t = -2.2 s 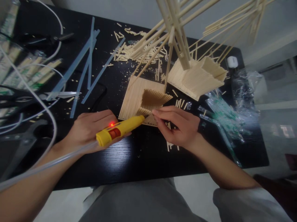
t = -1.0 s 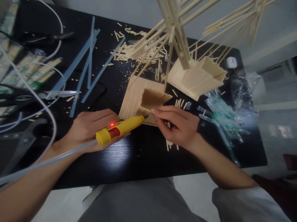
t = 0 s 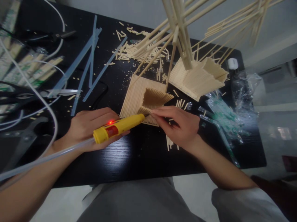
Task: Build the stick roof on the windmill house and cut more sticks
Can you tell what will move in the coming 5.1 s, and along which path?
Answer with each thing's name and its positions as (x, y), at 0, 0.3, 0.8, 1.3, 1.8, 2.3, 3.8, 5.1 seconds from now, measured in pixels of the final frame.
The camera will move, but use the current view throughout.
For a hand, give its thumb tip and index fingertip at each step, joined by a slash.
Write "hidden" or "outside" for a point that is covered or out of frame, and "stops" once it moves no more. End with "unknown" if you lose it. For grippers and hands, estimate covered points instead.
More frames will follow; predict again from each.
yellow hot glue gun: (118, 128) (117, 129) (119, 128) (119, 128) (122, 126) (124, 126) (122, 117) (120, 115)
left hand: (126, 131)/(122, 126) (124, 131)/(121, 126) (125, 130)/(121, 125) (125, 130)/(123, 125) (126, 130)/(122, 127) (127, 130)/(120, 126) (129, 124)/(118, 123) (127, 123)/(120, 121)
right hand: (156, 115)/(152, 114) (156, 114)/(151, 115) (160, 115)/(150, 113) (162, 115)/(150, 114) stops

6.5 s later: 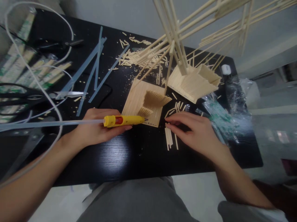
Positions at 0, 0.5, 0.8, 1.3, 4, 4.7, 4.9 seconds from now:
short wooden stick: hidden (167, 138) (168, 136) (157, 115) (147, 115) stops
right hand: (168, 124)/(165, 122) (167, 148)/(165, 129) (166, 142)/(167, 136) (155, 117)/(158, 115) (150, 116)/(150, 114) (153, 116)/(150, 115) (155, 116)/(150, 115)

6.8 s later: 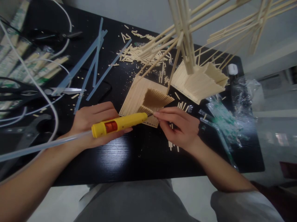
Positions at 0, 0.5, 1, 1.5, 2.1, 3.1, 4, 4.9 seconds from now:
yellow hot glue gun: (118, 125) (119, 125) (111, 125) (110, 84) (125, 81) (120, 91) (116, 120) (118, 118)
left hand: (130, 126)/(121, 127) (128, 127)/(123, 125) (123, 125)/(118, 120) (129, 98)/(124, 93) (147, 98)/(143, 89) (144, 106)/(138, 99) (121, 129)/(119, 128) (127, 124)/(119, 125)
right hand: (162, 117)/(153, 116) (159, 116)/(152, 116) (156, 116)/(154, 114) (155, 113)/(153, 114) (154, 113)/(152, 114) (151, 123)/(150, 123) (167, 143)/(166, 123) (167, 145)/(163, 125)

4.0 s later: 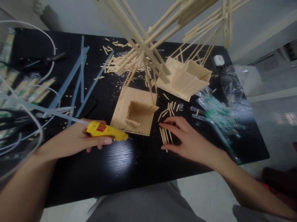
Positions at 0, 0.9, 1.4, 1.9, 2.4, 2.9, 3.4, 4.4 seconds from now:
yellow hot glue gun: (107, 131) (107, 130) (105, 128) (104, 129) (103, 131) (111, 135) (105, 138) (114, 144)
short wooden stick: (163, 139) (163, 139) (163, 139) (159, 129) (149, 121) (149, 122) (147, 123) (142, 125)
left hand: (111, 141)/(111, 139) (116, 135)/(110, 136) (115, 131)/(109, 131) (111, 135)/(105, 129) (105, 135)/(104, 127) (113, 141)/(111, 136) (113, 142)/(109, 139) (121, 145)/(110, 144)
right hand: (162, 146)/(158, 126) (162, 147)/(155, 128) (161, 150)/(157, 124) (160, 140)/(157, 129) (146, 123)/(147, 122) (148, 125)/(149, 115) (148, 125)/(149, 119) (146, 125)/(146, 122)

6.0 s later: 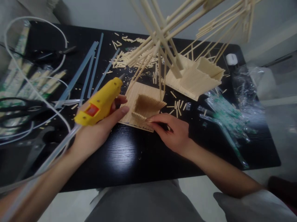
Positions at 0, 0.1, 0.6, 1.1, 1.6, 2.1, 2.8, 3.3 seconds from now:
yellow hot glue gun: (99, 104) (109, 100) (112, 101) (113, 101) (107, 106) (108, 141) (116, 140) (118, 139)
left hand: (131, 107)/(125, 99) (135, 107)/(128, 99) (137, 107)/(131, 103) (136, 106)/(131, 103) (125, 111)/(120, 107) (124, 146)/(116, 138) (131, 146)/(118, 140) (131, 141)/(115, 140)

